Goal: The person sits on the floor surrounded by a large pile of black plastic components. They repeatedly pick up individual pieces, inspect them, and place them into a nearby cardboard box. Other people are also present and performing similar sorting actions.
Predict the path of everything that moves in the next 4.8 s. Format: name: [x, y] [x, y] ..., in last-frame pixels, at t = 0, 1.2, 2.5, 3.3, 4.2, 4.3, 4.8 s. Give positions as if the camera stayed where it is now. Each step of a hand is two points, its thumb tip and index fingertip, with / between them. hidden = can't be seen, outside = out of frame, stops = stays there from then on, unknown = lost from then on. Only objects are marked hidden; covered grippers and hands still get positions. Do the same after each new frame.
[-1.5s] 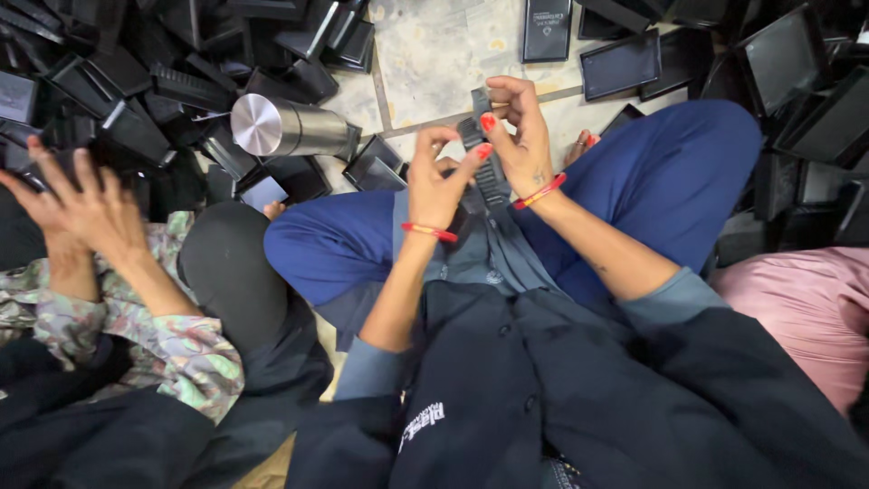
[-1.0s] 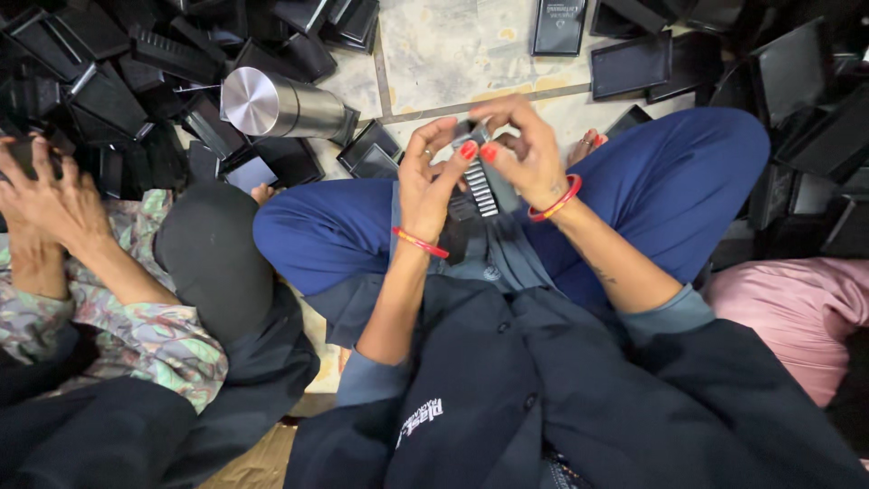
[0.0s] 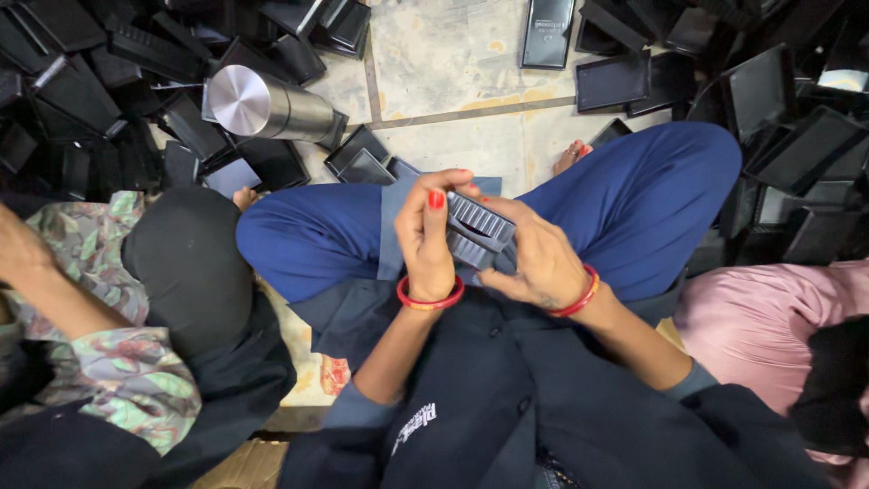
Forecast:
black ribbed plastic case: [475, 228] [444, 188] stops
black plastic lid with logo: [547, 33] [512, 27] [485, 100] [501, 148] [473, 188] [470, 184] [446, 141]
black plastic case base: hidden hidden [404, 8] [449, 140] [455, 191] [453, 183] hidden
shallow black plastic lid: [612, 82] [612, 82] [612, 82] [612, 82] [612, 82] [612, 82] [574, 47]
left hand: [433, 193]/[462, 177] [414, 126]/[399, 114] [428, 7]/outside [432, 122]/[446, 110] [455, 207]/[451, 178] [454, 196]/[451, 167] [503, 86]/[495, 44]
right hand: [480, 269]/[491, 198] [510, 59]/[515, 27] [505, 74]/[497, 38] [517, 118]/[507, 83] [461, 154]/[490, 155] [460, 133]/[486, 142] [531, 68]/[536, 65]

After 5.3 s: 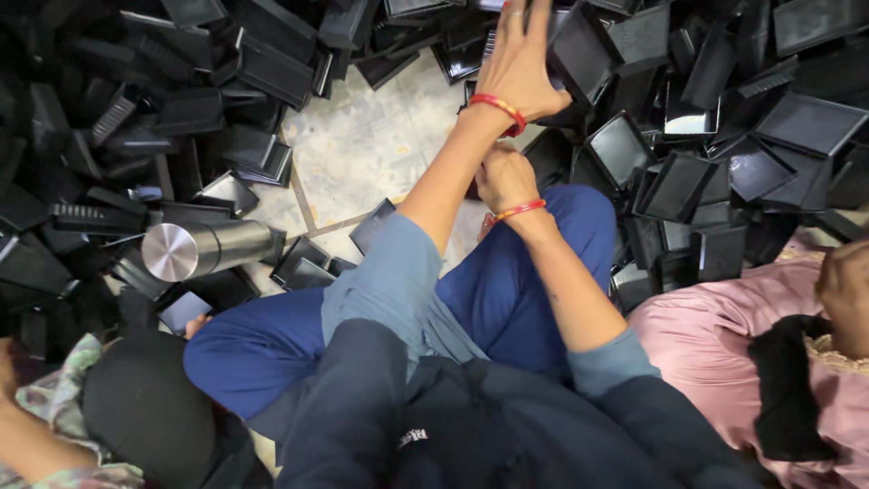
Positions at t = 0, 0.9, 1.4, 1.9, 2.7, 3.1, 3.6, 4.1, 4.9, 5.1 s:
shallow black plastic lid: [457, 170] [411, 228] [414, 248] [425, 254] [400, 273] [400, 273] [400, 273] [400, 273] [419, 261] [423, 258]
black plastic case lid: hidden hidden hidden hidden hidden [423, 196] [415, 200] [410, 240] [416, 260] [407, 272]
black ribbed case base: hidden hidden hidden hidden hidden hidden [242, 101] [389, 234] [412, 265] [404, 276]
left hand: [552, 92]/outside [418, 247]/[395, 216] [429, 259]/[420, 233] [429, 272]/[411, 242] [346, 248]/[328, 229] [296, 164]/[281, 123] [270, 137]/[263, 106] [374, 221]/[382, 208] [423, 265]/[411, 241] [409, 258]/[365, 213]
right hand: [474, 165]/[477, 154] [418, 211]/[409, 183] [419, 208]/[416, 201] [419, 196]/[431, 208] [381, 272]/[370, 224] [397, 222]/[435, 157] [412, 207]/[411, 166] [408, 225]/[396, 198] [402, 217]/[424, 226] [389, 229]/[411, 226]

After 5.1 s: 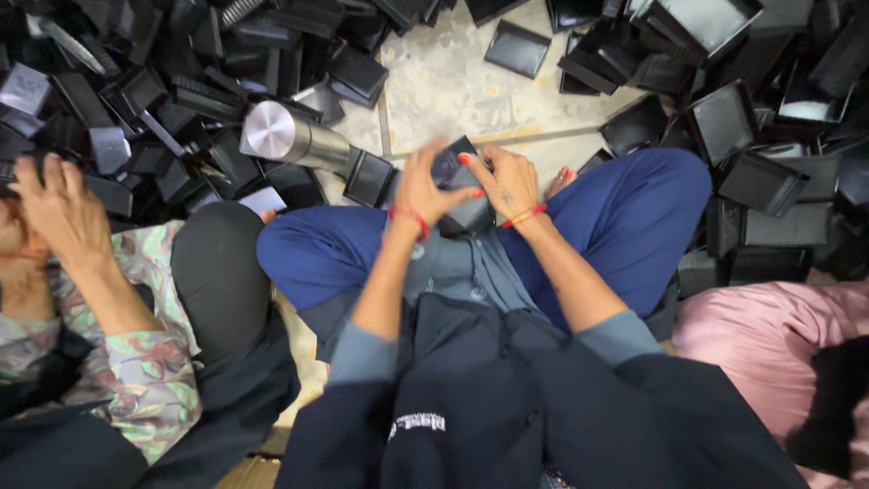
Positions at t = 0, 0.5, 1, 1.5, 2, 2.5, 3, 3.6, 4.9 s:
black ribbed plastic case: [459, 213] [459, 213] [460, 207] [461, 201] [462, 196] [472, 165] [483, 175] [501, 187] hidden
black plastic lid with logo: [452, 160] [465, 171] [448, 188] [474, 202] [420, 166] [468, 187] [460, 195] [513, 209] hidden
shallow black plastic lid: [484, 200] [490, 202] [485, 180] [478, 181] [411, 137] [470, 152] [475, 166] [526, 176] hidden
left hand: [473, 195]/[441, 143] [472, 190]/[442, 153] [452, 197]/[442, 168] [478, 241]/[480, 176] [433, 171]/[428, 149] [470, 202]/[480, 169] [464, 195]/[479, 166] [450, 191]/[490, 159] [414, 146]/[432, 125]
right hand: [463, 158]/[484, 162] [479, 207]/[507, 183] [481, 204]/[500, 173] [516, 181]/[495, 152] [471, 208]/[463, 169] [524, 163]/[524, 137] [474, 215]/[528, 142] [512, 236]/[567, 173] outside

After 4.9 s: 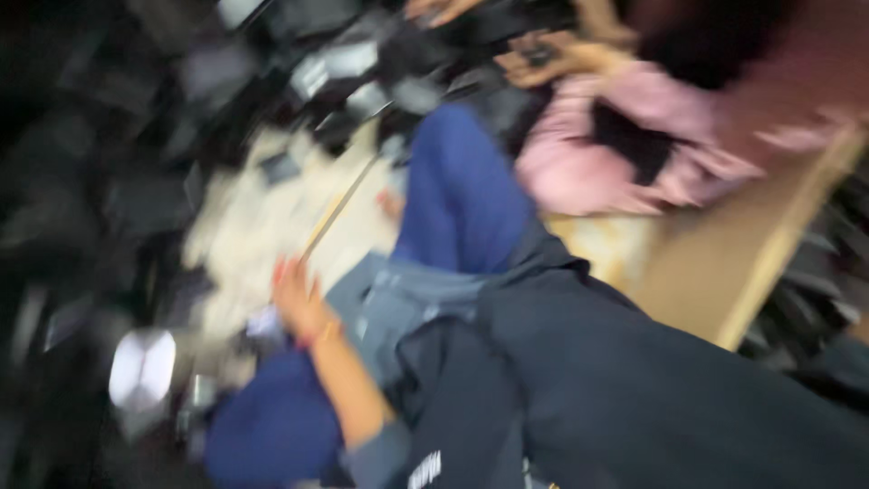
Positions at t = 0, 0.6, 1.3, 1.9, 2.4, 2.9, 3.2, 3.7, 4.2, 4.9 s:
black plastic case half: hidden [269, 325] [349, 268] [359, 272] [347, 281] [359, 268] [349, 267] [367, 251] [336, 253] [336, 253]
black ribbed case base: [301, 314] [301, 314] [312, 257] [346, 275] [348, 295] [350, 290] [346, 273] hidden hidden hidden
glossy black plastic lid: [280, 167] [280, 167] [280, 167] [280, 167] [280, 167] [280, 167] [280, 167] [280, 167] [288, 167] [338, 185]
black ribbed case base: hidden [191, 291] [191, 291] [191, 291] [191, 291] [191, 291] [191, 291] [191, 291] [191, 291] [210, 280]
black plastic lid with logo: [184, 275] [184, 275] [184, 275] [184, 275] [184, 275] [184, 275] [184, 275] [184, 275] [184, 275] [237, 259]
left hand: [280, 277]/[279, 255] [248, 414]/[239, 369] [329, 262]/[293, 259] [329, 275]/[325, 258] [325, 293]/[324, 278] [338, 287]/[333, 284] [353, 268]/[339, 267] [384, 253]/[361, 253] [344, 249]/[326, 248] [274, 266]/[223, 267]
right hand: [767, 99]/[780, 66] [288, 296]/[270, 304] [343, 272]/[319, 256] [345, 261]/[326, 228] [345, 272]/[326, 256] [337, 245]/[324, 248] [340, 257]/[327, 256] [335, 213]/[354, 225] [309, 181]/[270, 148] [336, 157]/[324, 182]

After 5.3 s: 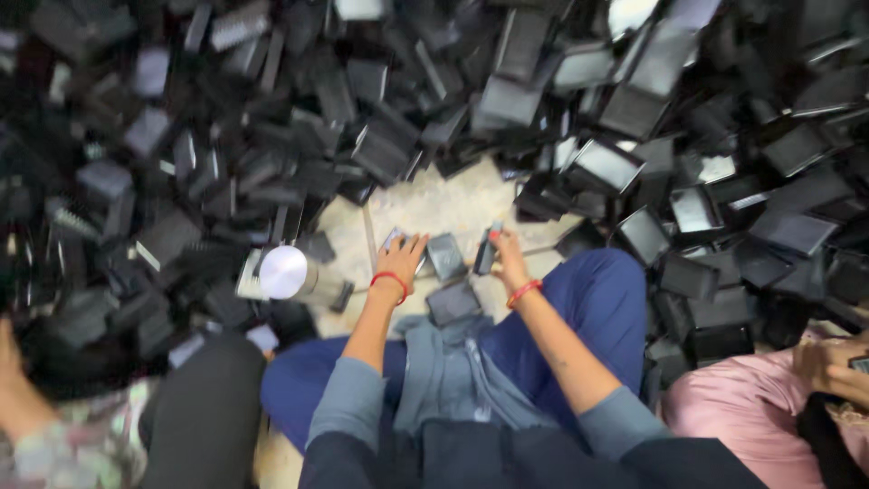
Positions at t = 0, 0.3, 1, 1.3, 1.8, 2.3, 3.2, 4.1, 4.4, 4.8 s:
glossy black plastic lid: [487, 251] [471, 251] [435, 292] [437, 294] [448, 294] [418, 299] [420, 313] [454, 304] stops
black ribbed case base: [396, 243] [385, 255] [423, 289] [419, 292] [444, 296] hidden hidden hidden hidden hidden
shallow black plastic lid: hidden hidden hidden hidden hidden hidden hidden hidden [550, 185] [555, 205]
black plastic case half: [607, 164] [607, 164] [607, 164] [607, 164] [607, 164] [607, 164] [607, 164] [607, 164] [607, 164] [612, 139]
left hand: [415, 275]/[428, 230] [399, 241]/[382, 232] [422, 280]/[419, 271] [413, 277]/[417, 268] [453, 306]/[449, 286] [391, 282]/[402, 281] [382, 278]/[401, 280] [458, 314]/[433, 283] [452, 309]/[432, 284] [450, 307]/[431, 283]
right hand: [491, 232]/[495, 224] [470, 241]/[473, 227] [433, 276]/[435, 263] [431, 273]/[431, 259] [446, 264]/[460, 274] [424, 296]/[449, 305] [421, 318]/[447, 318] [502, 231]/[505, 203] [538, 206]/[534, 188] [569, 207]/[576, 176]

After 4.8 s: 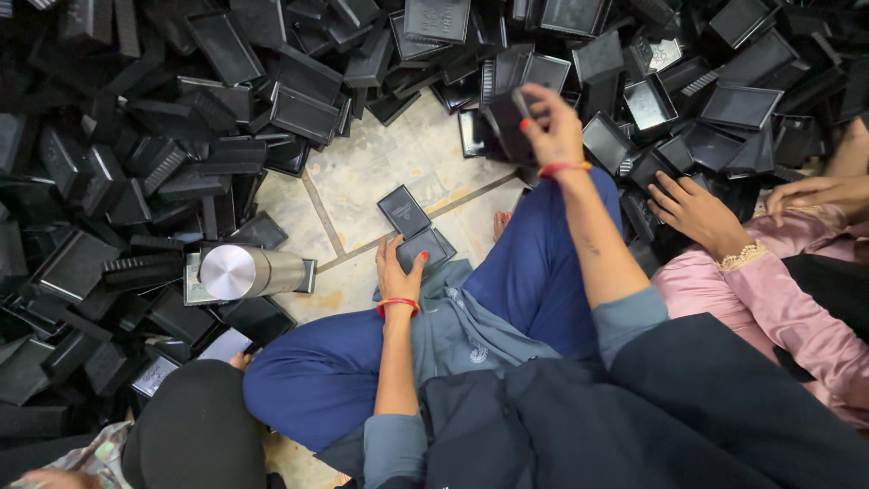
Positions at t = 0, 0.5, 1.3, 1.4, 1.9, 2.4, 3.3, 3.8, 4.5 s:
black plastic lid with logo: [403, 212] [403, 212] [403, 212] [403, 212] [403, 212] [403, 212] [403, 212] [403, 212] [401, 175]
shallow black plastic lid: [509, 125] [447, 175] stops
black plastic case half: [557, 40] outside [414, 240] [417, 234] [410, 238] [417, 241] [419, 257] [425, 252] [426, 254]
left hand: [424, 256]/[398, 236] [420, 250]/[395, 232] [409, 240]/[404, 224] [416, 240]/[407, 226] [398, 243]/[395, 228] [423, 251]/[413, 230] [402, 239]/[389, 254] [395, 242]/[382, 233] [405, 247]/[387, 239]
right hand: [524, 124]/[526, 88] [553, 39]/outside [410, 241]/[405, 206] [415, 226]/[413, 197] [408, 236]/[402, 218] [413, 229]/[407, 221] [416, 235]/[428, 232] [416, 227]/[446, 233] [404, 182]/[399, 150]

